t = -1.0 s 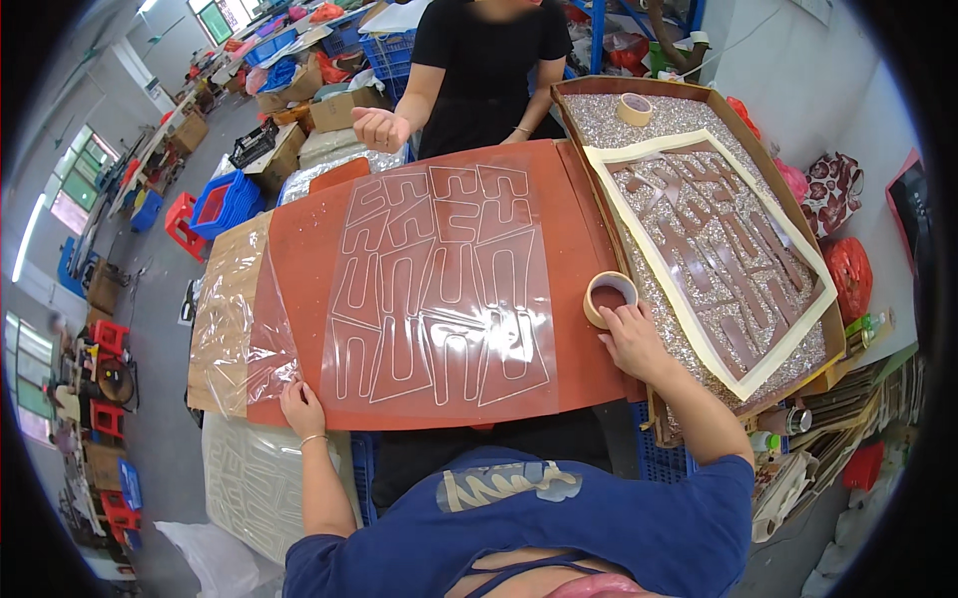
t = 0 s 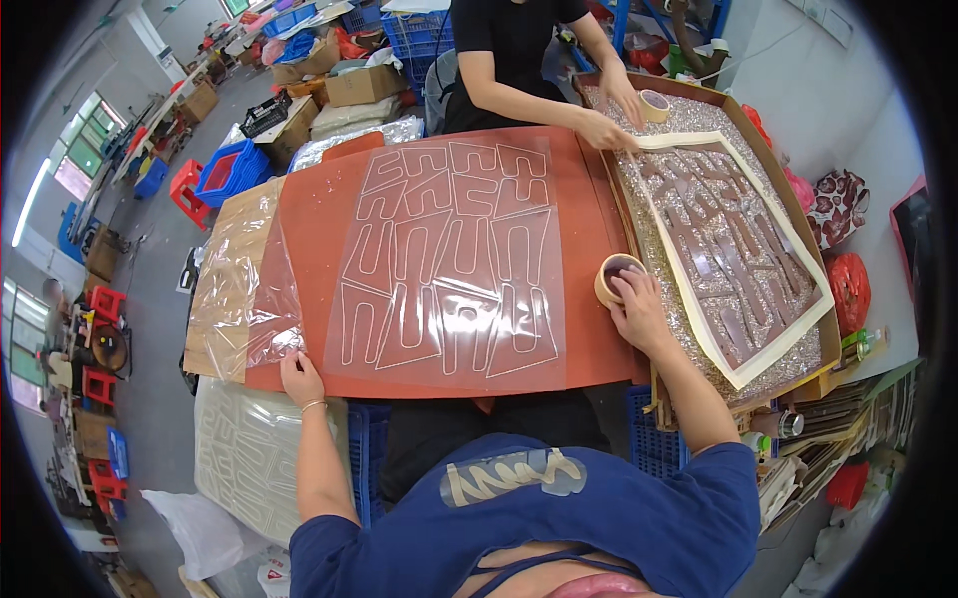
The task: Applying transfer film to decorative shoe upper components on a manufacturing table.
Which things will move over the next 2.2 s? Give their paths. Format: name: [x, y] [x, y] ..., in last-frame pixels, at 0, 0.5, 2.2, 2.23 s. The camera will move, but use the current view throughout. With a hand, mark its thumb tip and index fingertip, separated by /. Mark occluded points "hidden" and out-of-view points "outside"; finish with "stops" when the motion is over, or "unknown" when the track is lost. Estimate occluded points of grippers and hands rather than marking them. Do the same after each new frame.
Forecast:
right hand: [615, 301]/[618, 281] [632, 295]/[638, 303] [559, 316]/[565, 306] [561, 316]/[566, 305]

